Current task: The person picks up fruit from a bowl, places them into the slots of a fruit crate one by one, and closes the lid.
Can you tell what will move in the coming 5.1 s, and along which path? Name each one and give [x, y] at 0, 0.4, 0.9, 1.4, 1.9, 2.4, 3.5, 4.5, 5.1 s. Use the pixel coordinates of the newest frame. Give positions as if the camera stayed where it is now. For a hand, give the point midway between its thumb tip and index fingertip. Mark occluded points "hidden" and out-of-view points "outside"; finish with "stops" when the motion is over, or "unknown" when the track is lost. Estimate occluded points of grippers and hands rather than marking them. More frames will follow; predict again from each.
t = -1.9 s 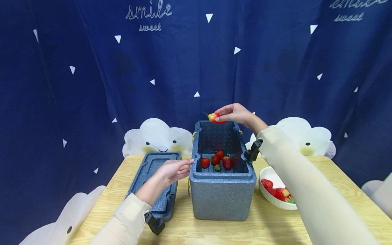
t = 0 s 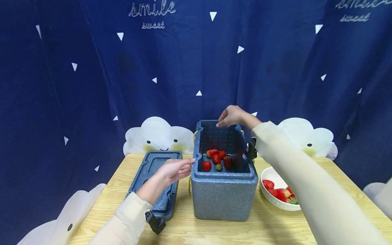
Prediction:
round red strawberry: [268, 184] [268, 184] [268, 184] [268, 184] [268, 184] [269, 182] [272, 175] [267, 162] [261, 150]
right hand: [220, 124] [239, 127] [260, 147] [266, 167] [271, 183] [270, 184] [272, 175] [267, 160] [261, 150]

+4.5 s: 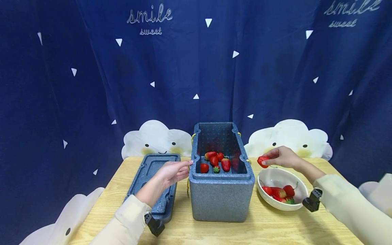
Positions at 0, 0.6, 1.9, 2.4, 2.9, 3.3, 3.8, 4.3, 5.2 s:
round red strawberry: [263, 162] [257, 151] [236, 130] [228, 120] [219, 113] [212, 113] [209, 123] [210, 161] [210, 161]
right hand: [263, 161] [257, 150] [238, 129] [229, 118] [222, 111] [215, 111] [209, 121] [210, 125] [241, 135]

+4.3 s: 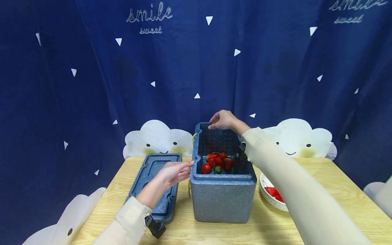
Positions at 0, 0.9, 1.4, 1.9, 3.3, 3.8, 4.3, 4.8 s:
pointed strawberry with yellow top: [277, 193] [277, 193] [277, 193] [277, 193] [278, 188] [275, 178] [273, 172] [269, 165]
right hand: [212, 125] [243, 135] [262, 156] [272, 176] [277, 187] [278, 180] [275, 174] [272, 165]

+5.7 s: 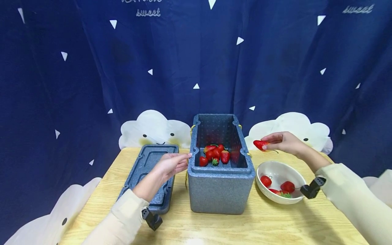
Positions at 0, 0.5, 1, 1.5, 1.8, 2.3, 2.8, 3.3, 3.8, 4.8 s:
pointed strawberry with yellow top: [262, 145] [256, 138] [248, 131] [239, 125] [231, 120] [222, 115] [213, 111] [212, 125] [205, 149] [205, 149]
right hand: [264, 144] [259, 137] [251, 130] [241, 123] [234, 118] [224, 113] [215, 110] [215, 114] [223, 112] [263, 158]

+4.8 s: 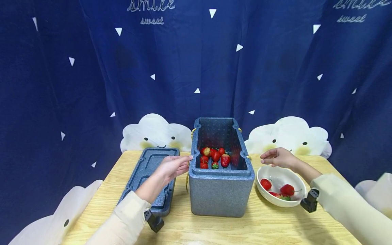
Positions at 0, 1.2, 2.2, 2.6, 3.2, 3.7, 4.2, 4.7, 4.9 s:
red strawberry with thin stem: [266, 184] [267, 183] [268, 183] [268, 183] [270, 184] [272, 183] [271, 177] [270, 167] [268, 164]
right hand: [262, 161] [269, 184] [269, 183] [269, 183] [270, 184] [272, 183] [271, 178] [269, 168] [268, 164]

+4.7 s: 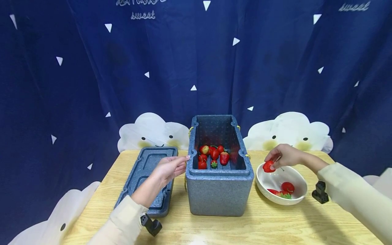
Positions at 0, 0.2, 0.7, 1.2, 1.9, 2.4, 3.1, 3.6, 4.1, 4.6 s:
red strawberry with thin stem: [269, 166] [268, 163] [264, 155] [260, 143] [247, 129] [237, 120] [218, 108] [210, 110] [211, 126] [221, 163]
right hand: [269, 166] [268, 163] [265, 154] [262, 142] [249, 128] [240, 117] [222, 107] [213, 108] [214, 116] [224, 113]

